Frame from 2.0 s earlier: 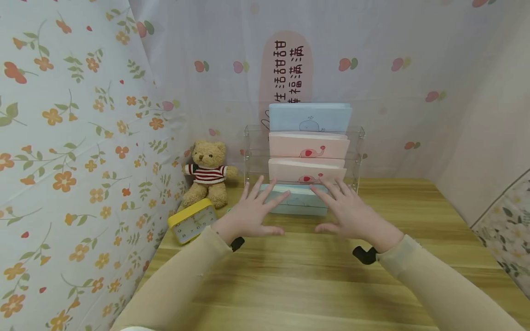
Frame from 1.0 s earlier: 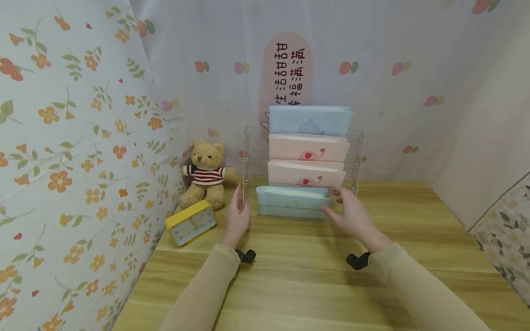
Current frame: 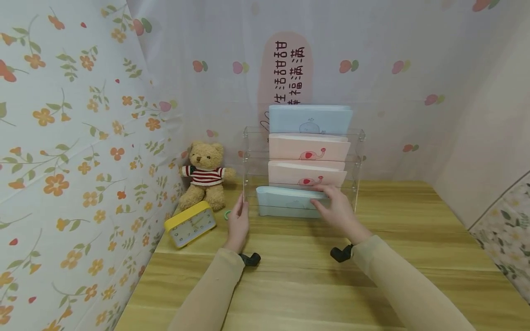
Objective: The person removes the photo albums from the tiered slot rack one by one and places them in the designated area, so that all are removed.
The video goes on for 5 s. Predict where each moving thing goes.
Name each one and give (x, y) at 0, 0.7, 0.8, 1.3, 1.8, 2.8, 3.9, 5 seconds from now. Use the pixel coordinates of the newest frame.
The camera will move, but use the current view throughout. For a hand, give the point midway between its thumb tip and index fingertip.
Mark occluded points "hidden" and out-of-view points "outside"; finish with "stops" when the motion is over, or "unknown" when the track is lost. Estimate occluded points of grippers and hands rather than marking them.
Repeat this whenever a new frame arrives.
blue whale photo album: (292, 202) (291, 202) (291, 199) (293, 202) (297, 236) (302, 251) (304, 268) (304, 269)
right hand: (315, 195) (311, 197) (312, 195) (320, 195) (318, 221) (319, 231) (315, 249) (317, 243)

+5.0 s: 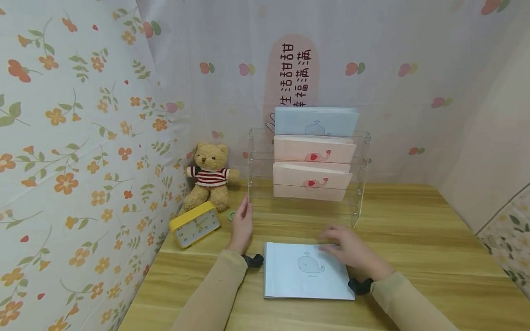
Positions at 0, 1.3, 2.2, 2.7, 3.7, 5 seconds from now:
pink elephant photo album: (311, 181) (311, 181) (310, 182) (310, 176) (308, 198) (305, 222)
right hand: (321, 245) (338, 169) (329, 172) (331, 168) (332, 188) (323, 209)

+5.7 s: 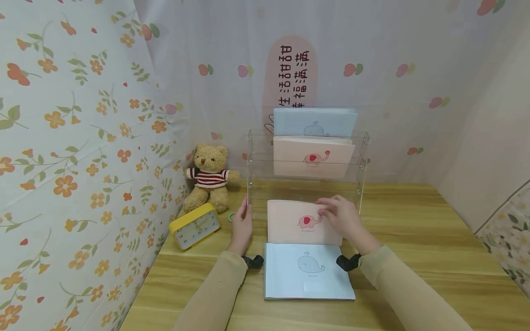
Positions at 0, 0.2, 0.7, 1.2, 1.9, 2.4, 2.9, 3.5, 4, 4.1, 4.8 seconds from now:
blue whale photo album: (308, 271) (308, 271) (309, 291) (311, 303) stops
pink elephant photo album: (305, 222) (305, 223) (306, 236) (306, 250) stops
right hand: (321, 209) (321, 209) (320, 219) (316, 232) (318, 234) (323, 222) (354, 167) (343, 142) (327, 144) (327, 146) (329, 142)

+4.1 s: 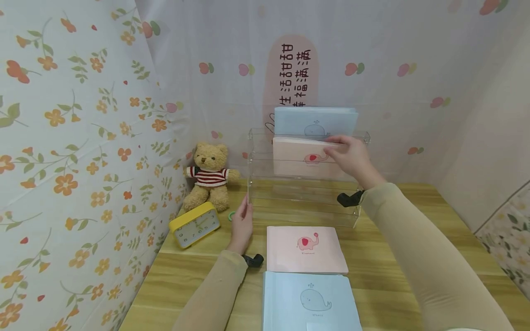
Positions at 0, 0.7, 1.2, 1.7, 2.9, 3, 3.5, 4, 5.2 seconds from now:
pink elephant photo album: (311, 157) (311, 155) (323, 146) (349, 176) (419, 207) (422, 207) (406, 209) (396, 213) (387, 213)
right hand: (328, 145) (330, 141) (352, 138) (385, 170) (463, 213) (465, 216) (439, 211) (424, 205) (412, 215)

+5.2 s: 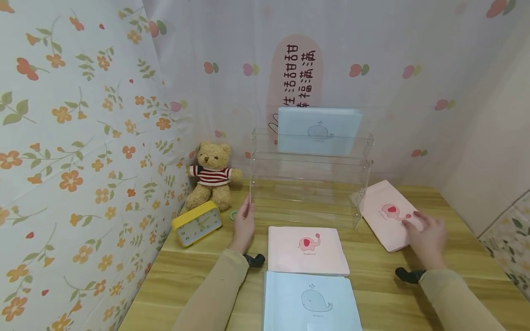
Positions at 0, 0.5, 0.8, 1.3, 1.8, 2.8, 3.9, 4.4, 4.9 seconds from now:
blue whale photo album: (319, 131) (319, 131) (319, 131) (319, 131) (319, 131) (319, 131) (317, 134) (316, 135) (324, 117)
right hand: (415, 217) (411, 222) (411, 225) (409, 228) (409, 228) (385, 149) (343, 117) (344, 119) (360, 106)

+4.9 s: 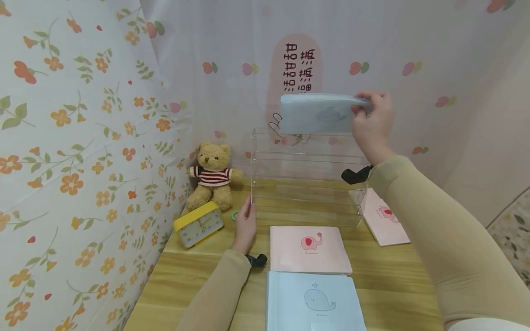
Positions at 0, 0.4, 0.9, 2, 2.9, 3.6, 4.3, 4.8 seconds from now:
blue whale photo album: (325, 114) (339, 133) (350, 185) (388, 238) (401, 264) (405, 279) (406, 285) (405, 285)
right hand: (361, 103) (378, 120) (386, 173) (418, 224) (426, 242) (421, 253) (417, 263) (417, 266)

